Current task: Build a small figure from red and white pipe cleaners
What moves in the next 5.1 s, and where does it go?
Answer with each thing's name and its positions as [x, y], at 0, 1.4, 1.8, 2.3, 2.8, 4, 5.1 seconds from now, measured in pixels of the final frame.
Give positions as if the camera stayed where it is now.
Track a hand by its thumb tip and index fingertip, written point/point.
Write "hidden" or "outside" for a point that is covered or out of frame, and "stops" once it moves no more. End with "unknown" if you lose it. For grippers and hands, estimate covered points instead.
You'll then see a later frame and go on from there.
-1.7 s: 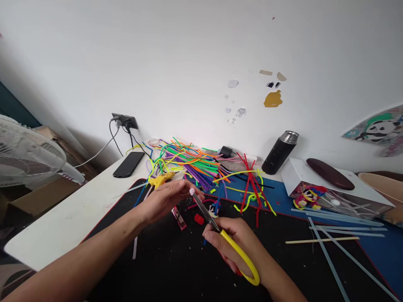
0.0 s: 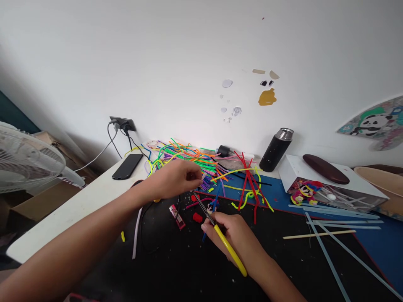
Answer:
short pinkish-white pipe cleaner: [203, 177] [197, 181] [202, 180] [199, 181] [189, 191] [195, 186] [188, 191]
left hand: [200, 182]/[198, 186] [194, 189]/[190, 192] [198, 190]/[196, 189] [192, 193]/[200, 192] [187, 195]/[198, 188] [183, 197]/[194, 185] [193, 196]/[197, 193]

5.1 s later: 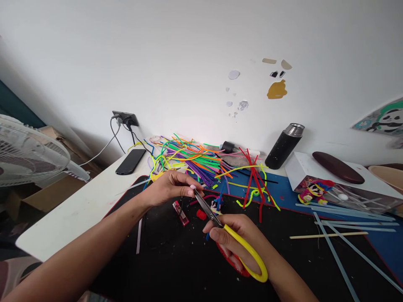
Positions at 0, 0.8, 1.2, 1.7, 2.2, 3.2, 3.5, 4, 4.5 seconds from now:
scissors with red and yellow handles: [226, 232] [231, 223] [232, 220] [238, 211] [236, 209] [231, 214] [230, 214] [226, 218] [226, 219]
short pinkish-white pipe cleaner: [193, 188] [208, 175] [211, 172] [223, 165] [223, 166] [216, 170] [215, 170] [210, 175] [211, 176]
red lighter: [181, 213] [185, 211] [178, 179] [196, 175] [192, 170] [195, 176] [199, 176] [196, 184] [200, 184]
left hand: [198, 193]/[201, 190] [177, 207]/[175, 207] [172, 176]/[169, 177] [193, 167]/[196, 166] [198, 172]/[199, 170] [202, 174]/[199, 181] [201, 173]/[203, 182] [198, 171]/[197, 192] [201, 174]/[197, 194]
right hand: [208, 229]/[205, 236] [217, 211]/[212, 221] [219, 208]/[213, 219] [229, 197]/[219, 207] [226, 196]/[221, 210] [220, 200]/[220, 218] [219, 202]/[218, 216] [211, 208]/[210, 216] [209, 211]/[209, 217]

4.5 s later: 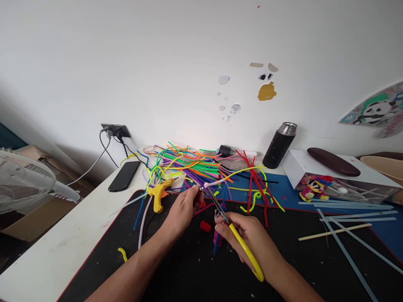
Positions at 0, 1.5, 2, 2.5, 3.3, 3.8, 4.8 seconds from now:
left hand: [201, 184]/[199, 205] [198, 184]/[200, 203] [199, 184]/[200, 204] [200, 185]/[201, 206] [199, 182]/[199, 204] [195, 182]/[196, 200] [196, 187]/[192, 200]
right hand: [214, 223]/[214, 228] [230, 218]/[212, 237] [223, 220]/[210, 233] [220, 221]/[210, 232] [216, 223]/[213, 234] [212, 227]/[214, 233] [221, 227]/[225, 221]

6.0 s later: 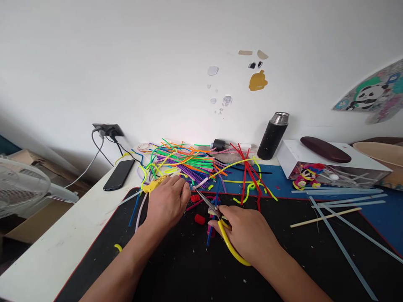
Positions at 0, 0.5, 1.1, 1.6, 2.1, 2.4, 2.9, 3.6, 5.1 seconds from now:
scissors with red and yellow handles: [222, 222] [222, 222] [222, 222] [227, 218] [229, 214] [228, 215] [226, 216] [221, 224] [227, 218]
short pinkish-white pipe cleaner: [201, 183] [201, 183] [202, 182] [205, 176] [204, 172] [204, 171] [202, 174] [194, 180] [204, 174]
left hand: [187, 182]/[185, 194] [189, 184]/[186, 195] [189, 184]/[186, 195] [184, 177]/[185, 193] [186, 177]/[195, 194] [187, 177]/[196, 194] [188, 178]/[197, 194] [189, 179]/[190, 200] [192, 192]/[196, 193]
right hand: [213, 221]/[220, 218] [212, 220]/[220, 218] [209, 221]/[216, 223] [208, 214]/[211, 223] [222, 203]/[209, 216] [222, 200]/[209, 216] [220, 203]/[208, 218] [212, 209]/[204, 226] [220, 204]/[207, 218]

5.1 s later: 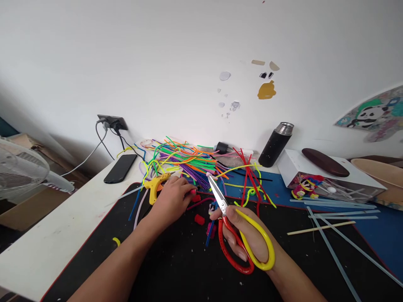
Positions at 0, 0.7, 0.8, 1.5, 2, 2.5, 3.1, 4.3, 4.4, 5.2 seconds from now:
scissors with red and yellow handles: [231, 220] [223, 226] [222, 226] [223, 225] [223, 225] [221, 223] stops
short pinkish-white pipe cleaner: [210, 175] [205, 182] [205, 182] [205, 180] [207, 180] [206, 184] [208, 183] [208, 181] [207, 180] [207, 185]
red lighter: [193, 193] [196, 203] stops
left hand: [195, 192]/[199, 193] [203, 185]/[197, 183] [203, 185]/[197, 184] [198, 182]/[194, 178] [196, 185]/[200, 182] [195, 185]/[200, 184] [199, 187]/[202, 185] [198, 184]/[201, 180] [198, 184]/[201, 180] [197, 185]/[201, 183]
right hand: [226, 206]/[210, 218] [204, 224]/[205, 228] [203, 226]/[205, 228] [205, 221]/[205, 226] [209, 218]/[205, 227] [208, 216]/[207, 232] [206, 224]/[214, 230] [205, 219]/[210, 230] [206, 217]/[210, 232] [210, 213]/[201, 226]

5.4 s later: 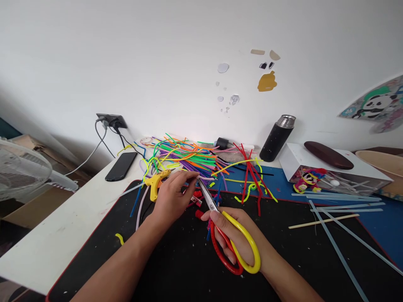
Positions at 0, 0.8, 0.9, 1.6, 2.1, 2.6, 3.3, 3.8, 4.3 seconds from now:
scissors with red and yellow handles: [220, 221] [223, 220] [224, 220] [219, 222] [232, 209] [233, 182] [267, 230] [258, 237] [253, 237]
short pinkish-white pipe cleaner: [206, 179] [206, 175] [206, 174] [203, 173] [195, 169] [192, 152] [201, 164] [217, 178] [221, 184]
left hand: [196, 180]/[200, 177] [198, 179]/[198, 185] [201, 181]/[200, 188] [196, 175]/[193, 182] [194, 173]/[190, 178] [200, 158]/[195, 167] [200, 160]/[197, 167] [217, 180]/[211, 185] [216, 184]/[212, 190]
right hand: [210, 208]/[201, 220] [206, 214]/[205, 221] [205, 217]/[207, 220] [201, 219]/[200, 225] [219, 201]/[214, 207] [221, 175]/[218, 179] [247, 219]/[252, 229] [252, 241]/[258, 237] [232, 191]/[228, 192]

